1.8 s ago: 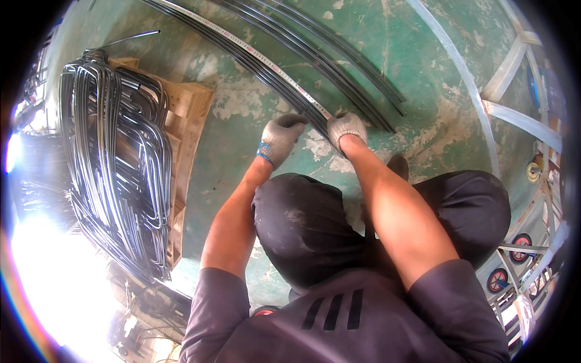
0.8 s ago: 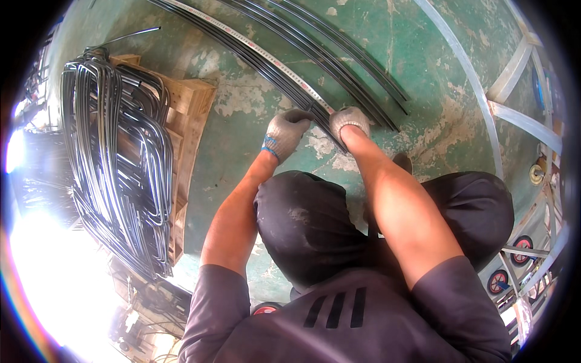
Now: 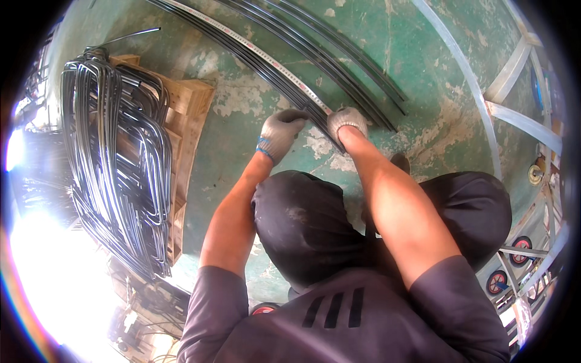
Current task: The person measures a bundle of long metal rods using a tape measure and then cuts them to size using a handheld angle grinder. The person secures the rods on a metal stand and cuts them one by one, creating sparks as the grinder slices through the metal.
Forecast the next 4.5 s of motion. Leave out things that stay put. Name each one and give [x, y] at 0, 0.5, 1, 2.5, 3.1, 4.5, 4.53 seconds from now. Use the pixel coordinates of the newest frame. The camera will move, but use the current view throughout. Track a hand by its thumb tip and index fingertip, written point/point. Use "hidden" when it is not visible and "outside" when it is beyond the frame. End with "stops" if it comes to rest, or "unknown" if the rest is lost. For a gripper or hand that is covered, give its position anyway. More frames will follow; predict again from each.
green tape measure: [330, 113] [332, 112] [331, 111] hidden [324, 157] stops
black marker pen: [304, 108] [257, 97] [237, 114] [231, 123] [245, 108] [278, 106] [281, 110]
bundle of long dark metal rods: [229, 44] [229, 44] [229, 44] [219, 53] [257, 23] outside outside
left hand: [301, 122]/[306, 117] [254, 124]/[261, 116] [237, 145]/[246, 133] [230, 156]/[239, 140] [243, 141]/[250, 128] [291, 137]/[295, 124] [290, 145]/[295, 132]
right hand: [329, 112]/[339, 117] [334, 114]/[332, 120] [335, 116]/[333, 115] [317, 136]/[333, 119] [354, 109]/[372, 83] [335, 126]/[342, 116] [335, 127]/[344, 119]

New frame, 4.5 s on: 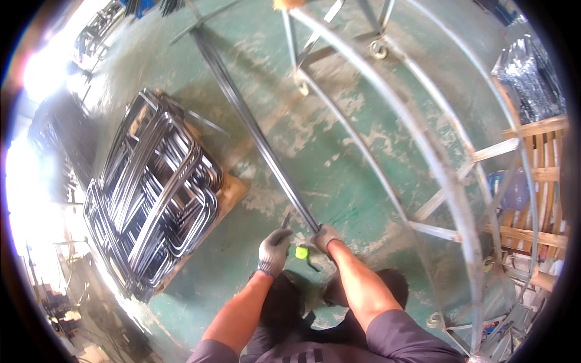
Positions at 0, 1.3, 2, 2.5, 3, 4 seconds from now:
black marker pen: [286, 221] [304, 233] [530, 242] [454, 329] hidden hidden
bundle of long dark metal rods: [247, 115] hidden hidden hidden hidden [521, 161]
left hand: [286, 238]/[289, 233] [289, 239]/[285, 246] [450, 351]/[459, 341] [442, 341]/[441, 337] [434, 303]/[428, 305] [257, 287]/[260, 276]

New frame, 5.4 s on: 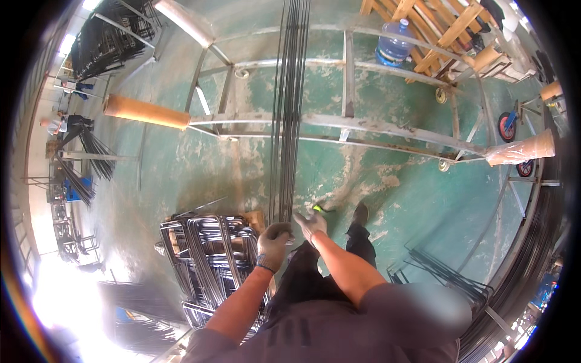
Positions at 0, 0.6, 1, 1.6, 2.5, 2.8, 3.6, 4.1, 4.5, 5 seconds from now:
black marker pen: hidden [388, 213] [432, 235] [455, 287] hidden hidden hidden hidden hidden hidden
left hand: [286, 234]/[288, 226] [373, 232]/[378, 225] [385, 247]/[386, 240] [419, 244]/[419, 239] [473, 216]/[472, 216] [487, 213]/[485, 212] [535, 132]/[536, 129] [528, 131]/[527, 126] [532, 128]/[530, 121] [525, 99]/[523, 96]
right hand: [295, 216]/[307, 211] [374, 232]/[367, 226] [427, 237]/[419, 236] [453, 288]/[449, 283] [462, 352]/[464, 348] [461, 356]/[464, 357] [560, 175]/[561, 173] [526, 107]/[524, 106] [498, 80]/[496, 80] [452, 54]/[453, 57]

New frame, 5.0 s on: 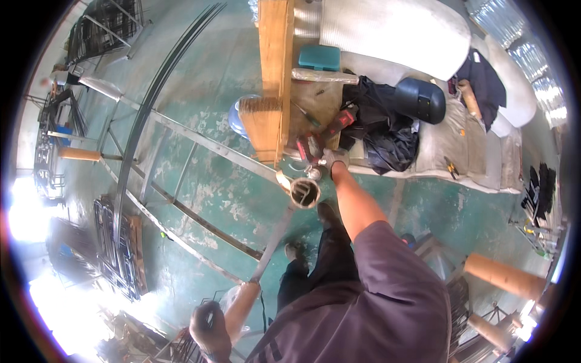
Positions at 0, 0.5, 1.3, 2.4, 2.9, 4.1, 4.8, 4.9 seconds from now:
bundle of long dark metal rods: [143, 113] [143, 113] [143, 113] [143, 113] [143, 113] [114, 204] [127, 194] [128, 192]
red and black cordless angle grinder: [329, 132] [322, 136] [244, 321] outside [81, 328] [94, 269] [91, 257] [91, 255]
left hand: [217, 312]/[216, 307] [255, 277]/[253, 269] outside/[201, 348] [134, 356]/[132, 338] [111, 318]/[112, 309] [121, 270]/[125, 269] [121, 262]/[125, 262] [120, 261]/[124, 260]
right hand: [320, 152]/[325, 154] [319, 144]/[326, 144] [291, 272]/[290, 206] [154, 351]/[130, 335] [122, 320]/[110, 308] [116, 212]/[115, 211] [121, 209]/[123, 208] [121, 207]/[123, 206]

